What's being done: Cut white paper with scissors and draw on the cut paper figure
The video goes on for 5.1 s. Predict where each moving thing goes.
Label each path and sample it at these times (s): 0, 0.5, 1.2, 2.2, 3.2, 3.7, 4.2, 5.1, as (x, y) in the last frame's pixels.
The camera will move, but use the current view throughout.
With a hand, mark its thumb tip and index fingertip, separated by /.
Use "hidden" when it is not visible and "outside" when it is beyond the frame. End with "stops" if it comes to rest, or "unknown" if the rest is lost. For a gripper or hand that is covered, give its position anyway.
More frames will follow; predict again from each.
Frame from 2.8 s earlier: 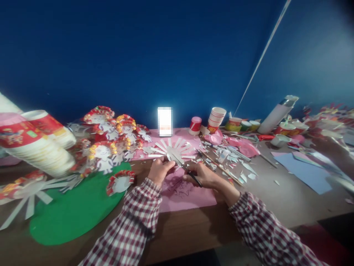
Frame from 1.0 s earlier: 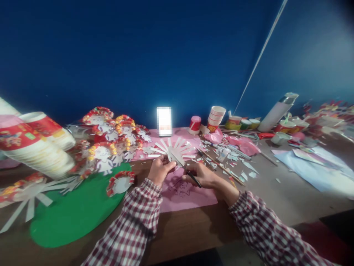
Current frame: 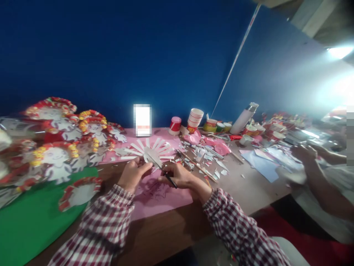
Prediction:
small white paper cutout: (152, 157) (151, 157) (151, 157) (152, 156) (149, 160) (148, 160) (149, 160) (152, 164)

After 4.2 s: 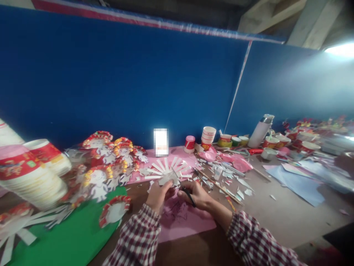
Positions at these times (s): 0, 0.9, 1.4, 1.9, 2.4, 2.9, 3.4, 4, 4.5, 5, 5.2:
small white paper cutout: (169, 179) (171, 182) (173, 182) (174, 183) stops

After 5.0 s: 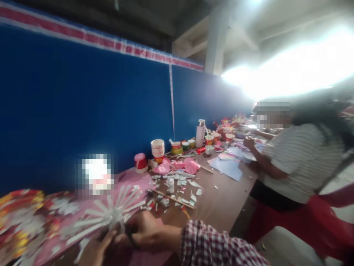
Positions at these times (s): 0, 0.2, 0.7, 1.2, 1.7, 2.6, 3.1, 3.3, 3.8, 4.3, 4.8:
right hand: (118, 247)/(126, 243) (116, 245)/(123, 244) (117, 245)/(128, 241) (116, 244)/(126, 242) (115, 245)/(124, 242) (116, 242)/(124, 241) (116, 242)/(127, 241) (116, 242)/(126, 241) (117, 240)/(126, 241) stops

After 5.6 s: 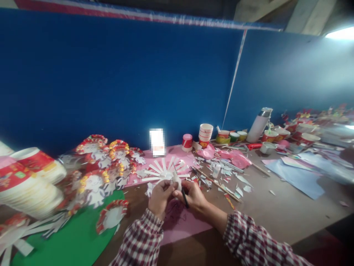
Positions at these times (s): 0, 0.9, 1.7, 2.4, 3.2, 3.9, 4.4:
left hand: (176, 184)/(174, 186) (176, 184)/(174, 186) (176, 183)/(174, 186) (176, 184)/(175, 185) (172, 181)/(172, 181) (169, 179)/(169, 179) (173, 180)/(171, 183)

